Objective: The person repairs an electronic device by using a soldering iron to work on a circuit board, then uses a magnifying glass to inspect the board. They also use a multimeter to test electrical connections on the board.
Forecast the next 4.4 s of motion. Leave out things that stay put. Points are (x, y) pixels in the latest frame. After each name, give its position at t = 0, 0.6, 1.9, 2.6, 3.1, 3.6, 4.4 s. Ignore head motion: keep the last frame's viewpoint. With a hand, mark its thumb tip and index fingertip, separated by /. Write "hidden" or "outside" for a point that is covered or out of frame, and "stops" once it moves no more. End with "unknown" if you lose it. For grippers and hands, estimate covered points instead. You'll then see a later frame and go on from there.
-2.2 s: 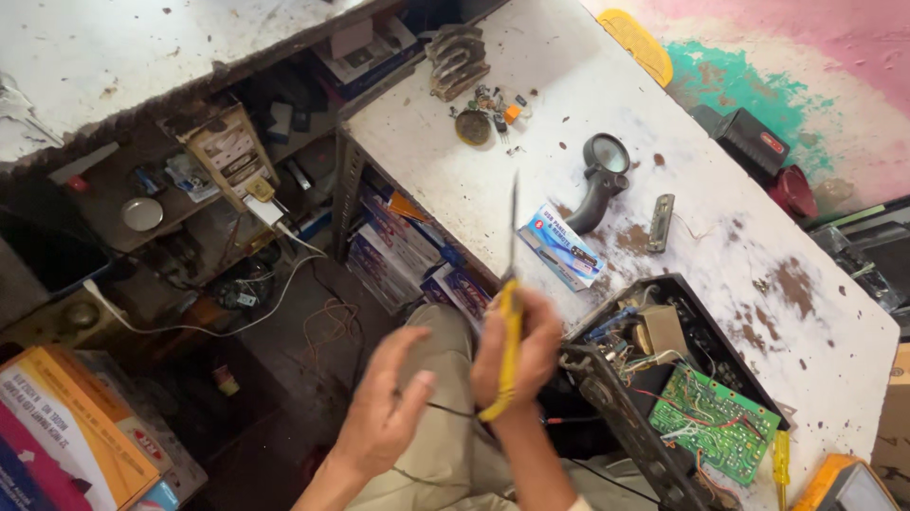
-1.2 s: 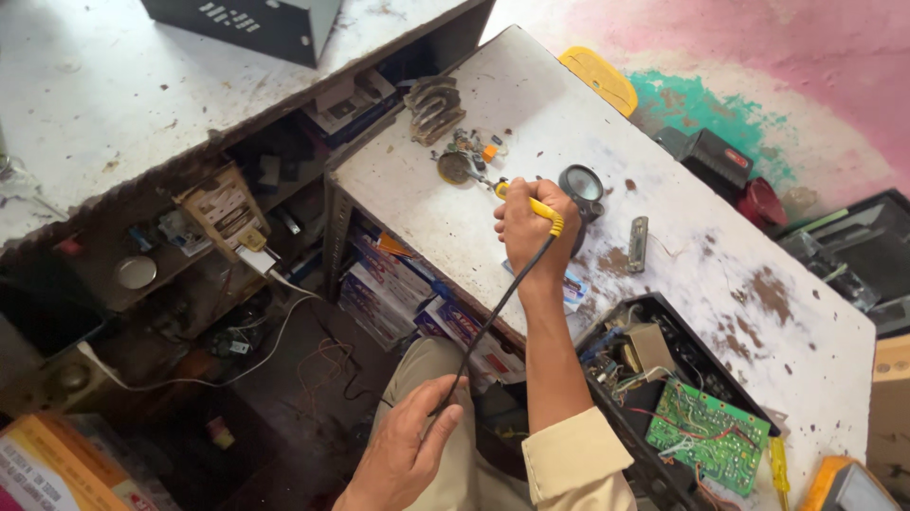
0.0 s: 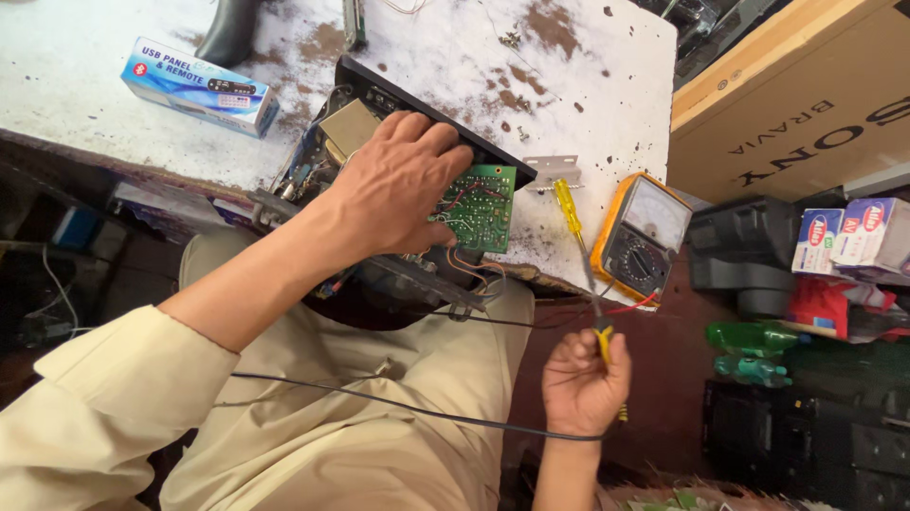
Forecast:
yellow soldering iron: (604, 336) (607, 354) (552, 313) (545, 317) (542, 307) (567, 324) (586, 360)
left hand: (443, 238)/(457, 163) (448, 239)/(484, 165) (453, 208)/(468, 166) stops
right hand: (622, 340)/(600, 341) (623, 360)/(620, 353) (565, 309)/(560, 313) (549, 315)/(552, 304) (545, 299)/(549, 294) (579, 325)/(584, 327) (602, 358)/(596, 361)

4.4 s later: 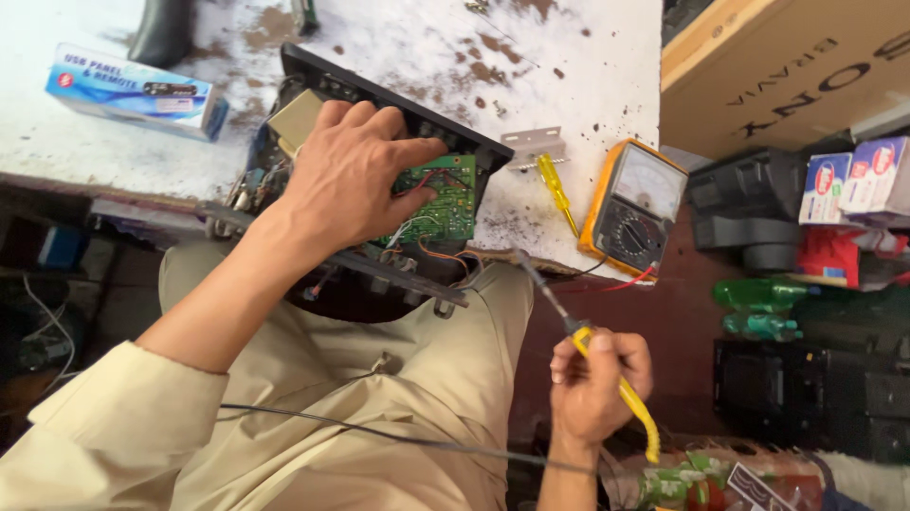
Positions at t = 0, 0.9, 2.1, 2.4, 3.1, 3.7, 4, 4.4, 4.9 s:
yellow soldering iron: (584, 341) (536, 304) (533, 298) (577, 303) outside outside outside outside (571, 318)
left hand: (428, 194)/(441, 150) (435, 195)/(447, 148) (437, 195)/(448, 152) (443, 194)/(461, 148) (481, 171)/(475, 139) (479, 151)/(484, 137) (472, 172)/(476, 165) (457, 174)/(456, 170) (445, 195)/(454, 153)
right hand: (601, 338)/(595, 341) (542, 300)/(548, 291) (534, 292)/(549, 300) (593, 294)/(583, 303) outside outside outside outside (589, 317)/(592, 314)

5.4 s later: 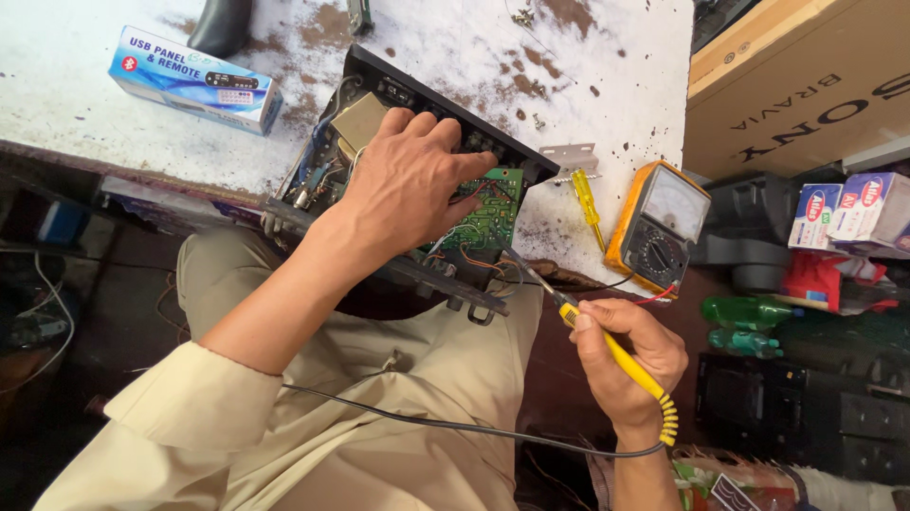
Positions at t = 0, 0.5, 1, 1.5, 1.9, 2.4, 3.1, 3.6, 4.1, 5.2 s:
yellow soldering iron: (573, 317) (571, 319) (570, 318) (566, 315) (561, 314) (593, 327) (611, 274) (611, 262) (609, 203) (633, 230)
right hand: (587, 316)/(588, 307) (580, 318)/(587, 310) (580, 316)/(586, 308) (577, 314)/(584, 310) (572, 309)/(579, 306) (612, 332)/(615, 332) (638, 260)/(632, 277) (636, 246)/(630, 266) (632, 161)/(624, 195) (660, 209)/(655, 232)

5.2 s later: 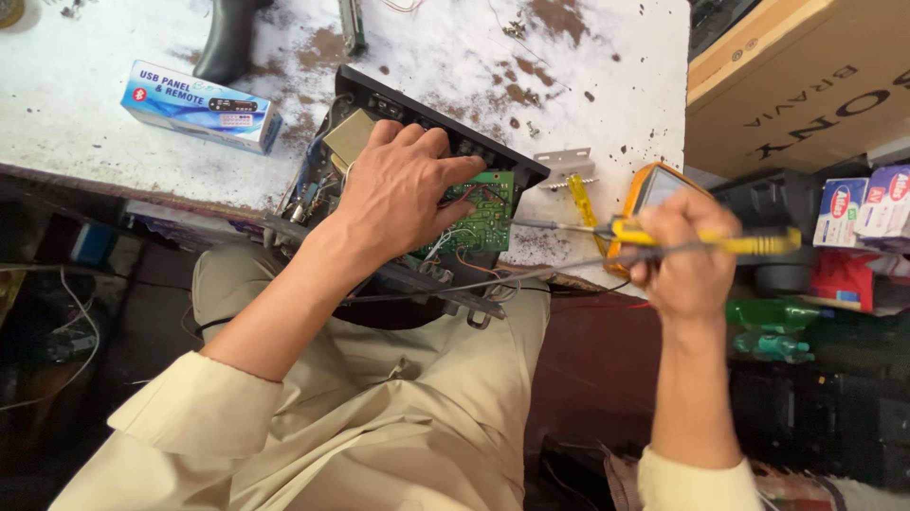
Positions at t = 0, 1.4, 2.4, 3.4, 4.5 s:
yellow soldering iron: (631, 233) (568, 308) (565, 326) (565, 324) (552, 326)
right hand: (657, 211)/(654, 234) (586, 301)/(576, 306) (584, 326)/(579, 334) (580, 325)/(581, 326) (559, 326)/(568, 328)

